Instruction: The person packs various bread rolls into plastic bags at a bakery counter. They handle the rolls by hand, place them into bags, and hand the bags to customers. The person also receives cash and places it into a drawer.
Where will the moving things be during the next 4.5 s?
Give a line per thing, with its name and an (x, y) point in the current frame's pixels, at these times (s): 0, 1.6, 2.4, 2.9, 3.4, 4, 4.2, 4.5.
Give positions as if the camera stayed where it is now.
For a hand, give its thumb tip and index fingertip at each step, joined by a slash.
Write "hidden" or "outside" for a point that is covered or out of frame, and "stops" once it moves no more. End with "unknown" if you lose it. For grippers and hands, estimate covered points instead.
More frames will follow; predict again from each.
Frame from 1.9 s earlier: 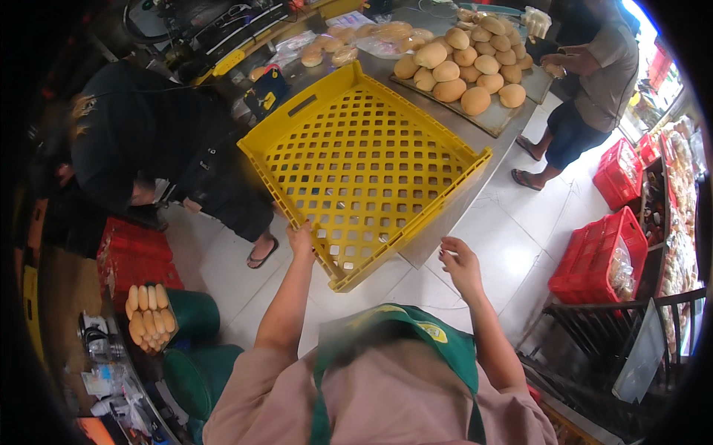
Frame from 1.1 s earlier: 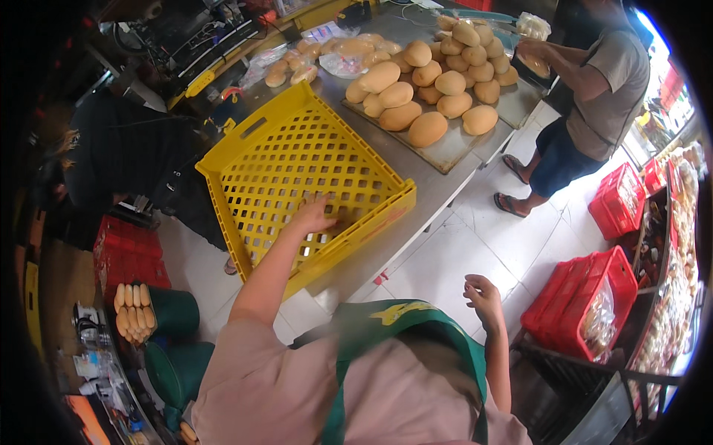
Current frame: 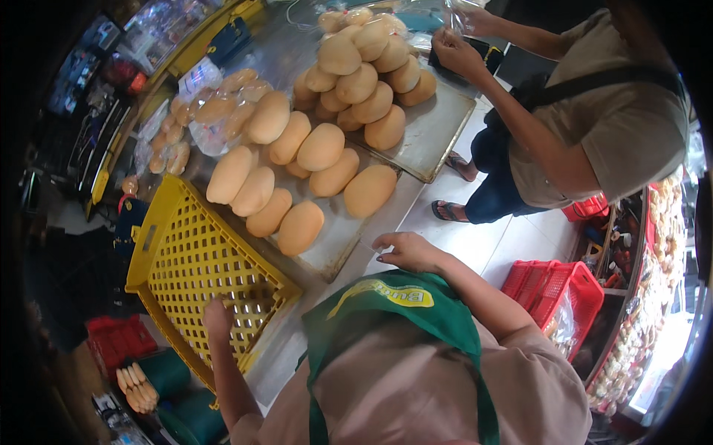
left hand: (233, 304)/(223, 291) (235, 133)/(205, 127) (197, 131)/(190, 130) (163, 149)/(152, 174) (160, 156)/(161, 162) (114, 135)/(110, 136) unknown
right hand: (378, 258)/(374, 243) (452, 181)/(470, 168) (458, 67)/(474, 57) (445, 125)/(463, 111) (433, 141)/(449, 127) (425, 154)/(444, 142) (429, 165)/(449, 154) (430, 176)/(451, 166)

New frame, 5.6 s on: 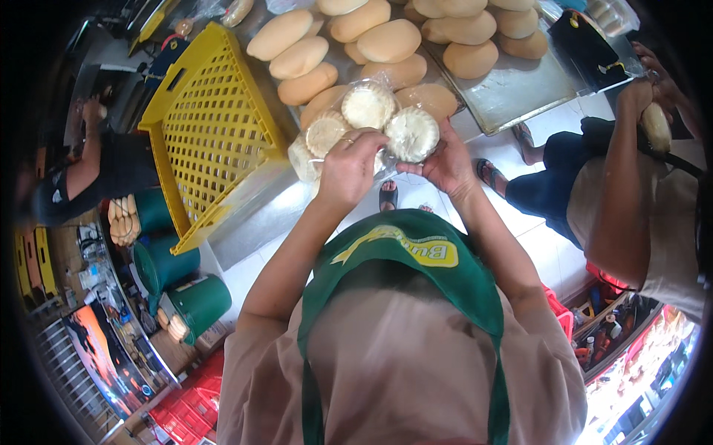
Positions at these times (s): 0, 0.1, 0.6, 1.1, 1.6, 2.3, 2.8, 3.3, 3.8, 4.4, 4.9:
clear bag of fluted buns: (351, 131) (350, 125) (356, 154) (369, 142) (367, 129) stops
fluted round bun: (412, 133) (412, 135) (409, 140) (399, 84) (409, 112) (448, 144) (467, 164) (466, 177) (465, 182) (455, 187) (457, 184)
left hand: (376, 148)/(388, 142) (385, 133)/(395, 127) (419, 143)/(422, 113) (389, 67)/(385, 64) (397, 106)/(396, 79) (436, 166)/(445, 110) (441, 160)/(453, 138) (440, 158)/(452, 147) (439, 145)/(451, 142) (428, 165)/(441, 155) (423, 184)/(433, 177)
right hand: (445, 115)/(411, 117) (446, 118)/(413, 118) (445, 120)/(414, 121) (450, 127)/(423, 125) (463, 139)/(454, 134) (446, 169)/(480, 128) (462, 187)/(484, 152) (466, 196)/(476, 160) (475, 192)/(477, 159) (471, 198)/(457, 169) (464, 196)/(460, 161)

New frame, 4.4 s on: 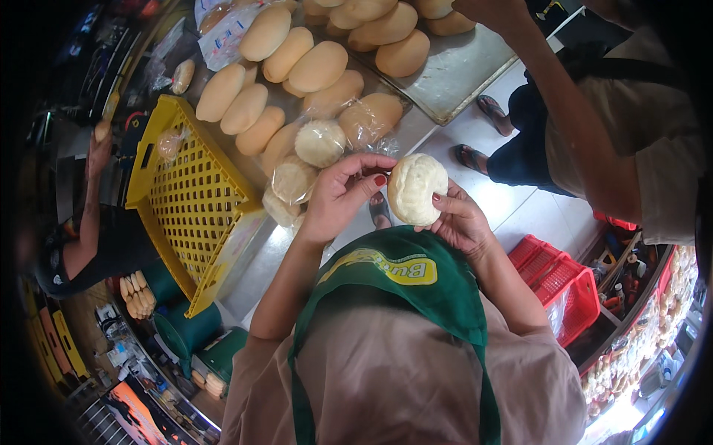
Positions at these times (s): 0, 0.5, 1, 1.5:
left hand: (380, 178)/(391, 164) (380, 199)/(387, 189) (384, 196)/(385, 189) (378, 191)/(381, 187)
right hand: (435, 196)/(416, 170) (427, 196)/(417, 162) (428, 196)/(427, 157) (441, 197)/(422, 170)

